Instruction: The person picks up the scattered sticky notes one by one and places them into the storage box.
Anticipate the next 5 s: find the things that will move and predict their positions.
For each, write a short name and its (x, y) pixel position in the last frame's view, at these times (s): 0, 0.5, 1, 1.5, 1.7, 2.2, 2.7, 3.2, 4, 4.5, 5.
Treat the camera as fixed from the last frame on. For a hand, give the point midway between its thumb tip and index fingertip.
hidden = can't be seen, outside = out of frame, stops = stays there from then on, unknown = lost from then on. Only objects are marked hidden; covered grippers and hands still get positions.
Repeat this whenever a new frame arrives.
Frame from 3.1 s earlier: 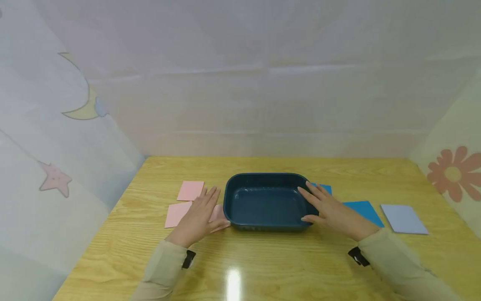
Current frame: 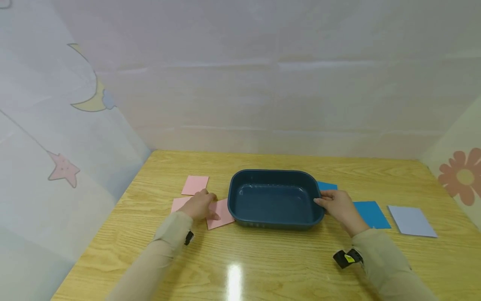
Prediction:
pink sticky note pad: (220, 213) (220, 213) (215, 212) (212, 211) (211, 211) (209, 210) (206, 207) (205, 204) (208, 201) (211, 201) (216, 199)
left hand: (222, 211) (222, 211) (216, 209) (210, 203) (209, 203) (204, 201) (201, 200) (198, 198) (199, 196) (202, 194) (206, 193)

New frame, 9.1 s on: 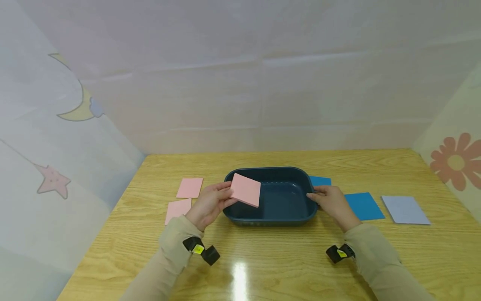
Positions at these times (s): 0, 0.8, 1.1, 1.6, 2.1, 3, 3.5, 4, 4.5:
pink sticky note pad: (245, 190) (250, 189) (251, 188) (254, 187) (256, 189) (258, 193) (259, 195) stops
left hand: (236, 187) (242, 185) (244, 184) (248, 182) (251, 184) (255, 188) (256, 190) (256, 189) (249, 188)

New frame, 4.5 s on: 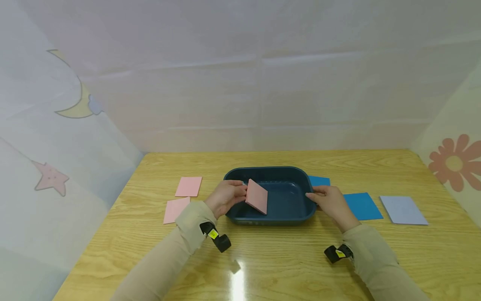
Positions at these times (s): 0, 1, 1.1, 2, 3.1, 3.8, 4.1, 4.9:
left hand: (248, 187) (240, 185) (239, 185) (228, 187) (218, 187) (213, 191) (210, 191) (205, 193)

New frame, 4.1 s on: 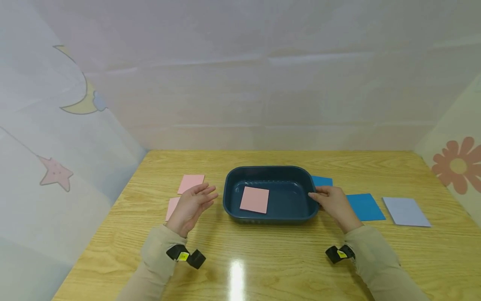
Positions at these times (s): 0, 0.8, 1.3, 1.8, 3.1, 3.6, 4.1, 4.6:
left hand: (213, 189) (207, 191) (202, 192) (198, 193) (189, 197) (185, 198) (178, 200) (174, 202)

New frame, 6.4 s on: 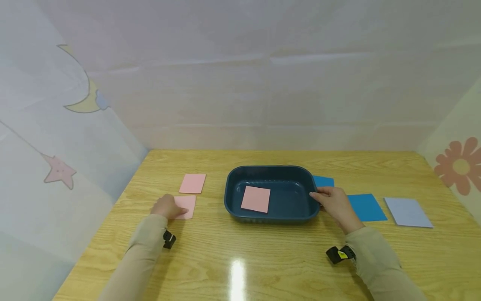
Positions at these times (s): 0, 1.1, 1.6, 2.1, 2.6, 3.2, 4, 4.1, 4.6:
pink sticky note pad: (183, 207) (179, 205) (181, 203) (183, 200) (187, 199) (195, 197) (209, 194) (211, 194) (216, 192)
left hand: (184, 210) (176, 201) (177, 199) (178, 197) (182, 195) (190, 193) (203, 190) (205, 190) (209, 188)

